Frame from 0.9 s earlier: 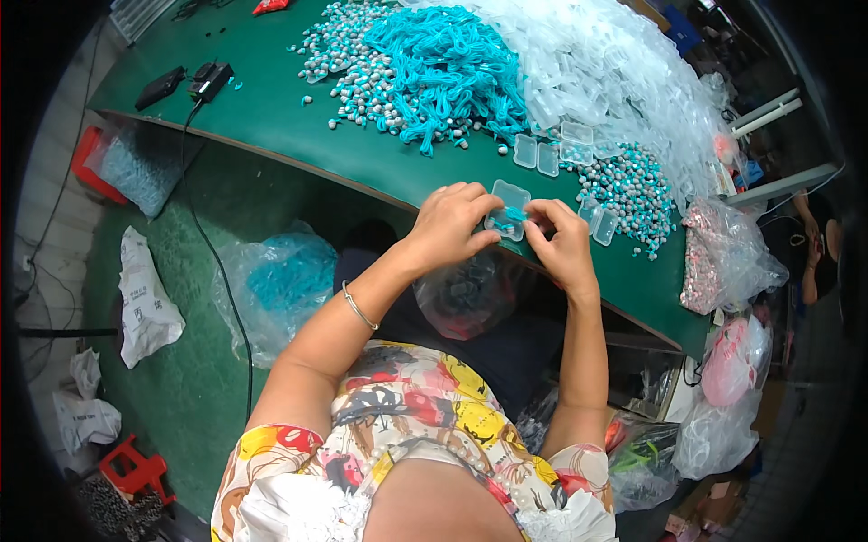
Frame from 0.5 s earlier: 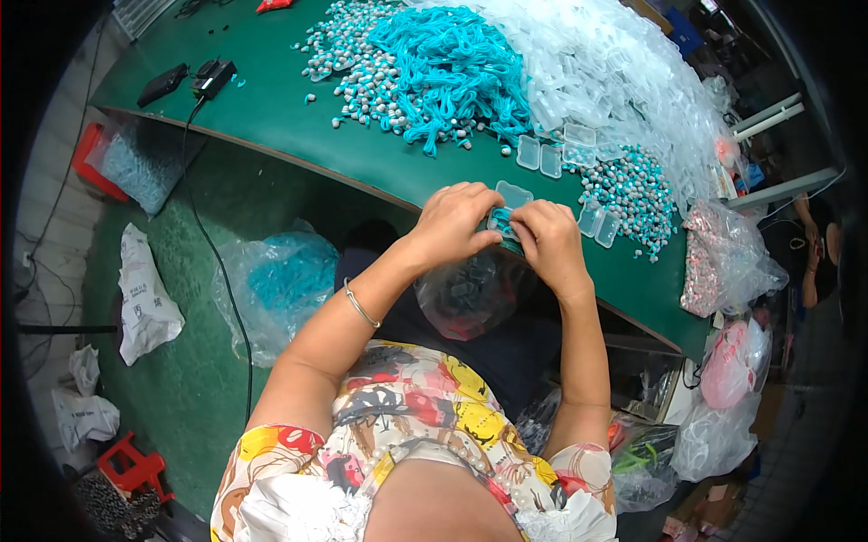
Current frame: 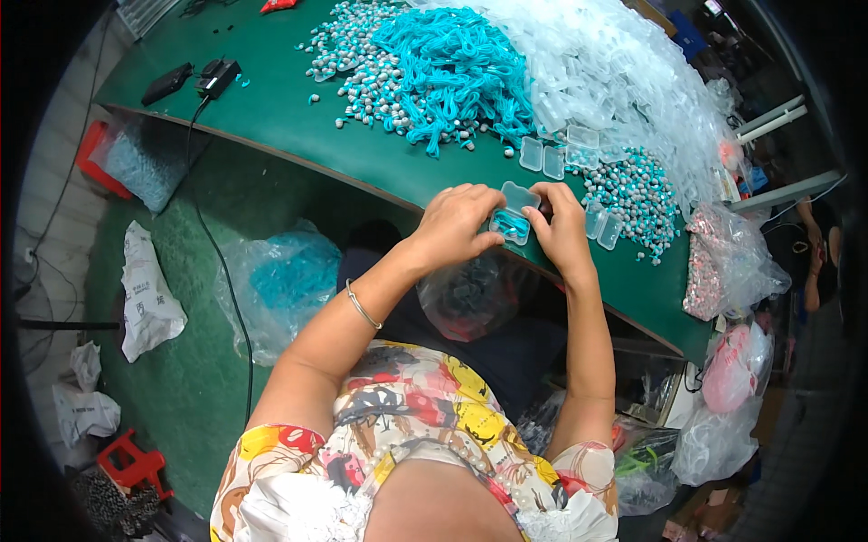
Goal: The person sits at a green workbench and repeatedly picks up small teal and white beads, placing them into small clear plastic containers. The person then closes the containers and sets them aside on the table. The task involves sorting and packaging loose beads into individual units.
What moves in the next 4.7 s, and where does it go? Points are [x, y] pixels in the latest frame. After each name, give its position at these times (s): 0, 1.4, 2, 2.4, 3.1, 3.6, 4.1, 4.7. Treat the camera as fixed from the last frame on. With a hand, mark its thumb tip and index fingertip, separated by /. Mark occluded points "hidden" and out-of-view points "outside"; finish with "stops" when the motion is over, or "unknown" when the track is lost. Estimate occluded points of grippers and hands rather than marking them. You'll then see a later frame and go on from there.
clear hinged plastic case: [542, 159] [524, 193] stops
teal and white bead: hidden hidden hidden [411, 165] hidden hidden [503, 199] hidden
left hand: [496, 240]/[502, 203] [492, 248]/[492, 241] [403, 135]/[399, 129] [402, 168]/[399, 165] [422, 181]/[418, 173] [440, 192]/[443, 181] [508, 197]/[513, 191] [501, 207]/[511, 182]
right hand: [526, 208]/[530, 192] [526, 213]/[534, 211] [526, 216]/[528, 210] [524, 218]/[528, 210] [572, 175]/[575, 172] [562, 186]/[567, 186] [527, 213]/[528, 206] [528, 207]/[526, 203]

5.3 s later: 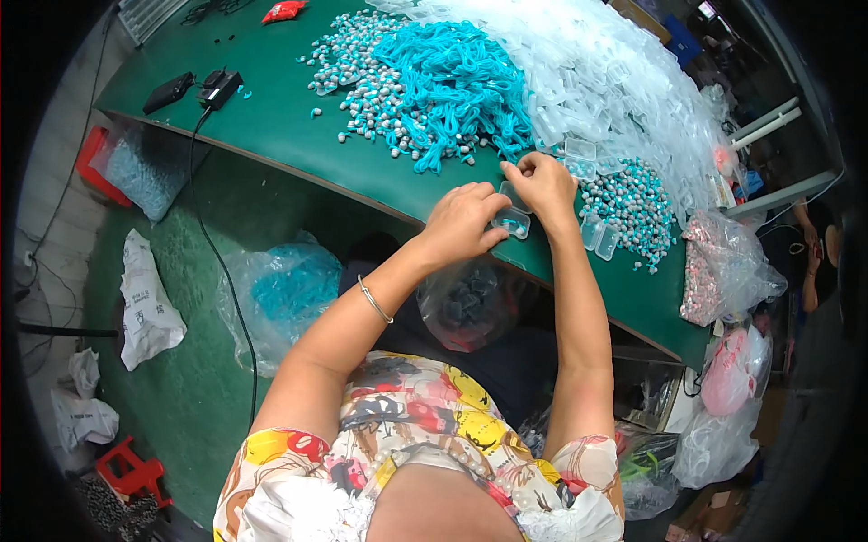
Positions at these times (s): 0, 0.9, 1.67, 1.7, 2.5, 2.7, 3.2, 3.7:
clear hinged plastic case: [513, 213] [512, 212] [512, 211] [512, 211] [515, 226] [517, 221] [524, 255] [515, 311]
clear hinged plastic case: [599, 236] [599, 236] [599, 236] [599, 236] [599, 236] [599, 236] [599, 236] [573, 242]
coiled teal cord: [519, 161] [517, 219] [508, 218] [508, 218] [513, 227] [516, 220] hidden hidden
left hand: [501, 234]/[504, 208] [500, 236]/[503, 210] [502, 236]/[504, 210] [502, 236]/[504, 210] [505, 235]/[513, 198] [511, 227]/[510, 204] [516, 252]/[504, 244] [512, 313]/[499, 303]
right hand: [504, 167]/[521, 169] [528, 223]/[529, 211] [522, 224]/[523, 216] [522, 225]/[523, 217] [522, 250]/[532, 220] [516, 235]/[525, 210] [520, 264]/[522, 248] [568, 247]/[574, 248]

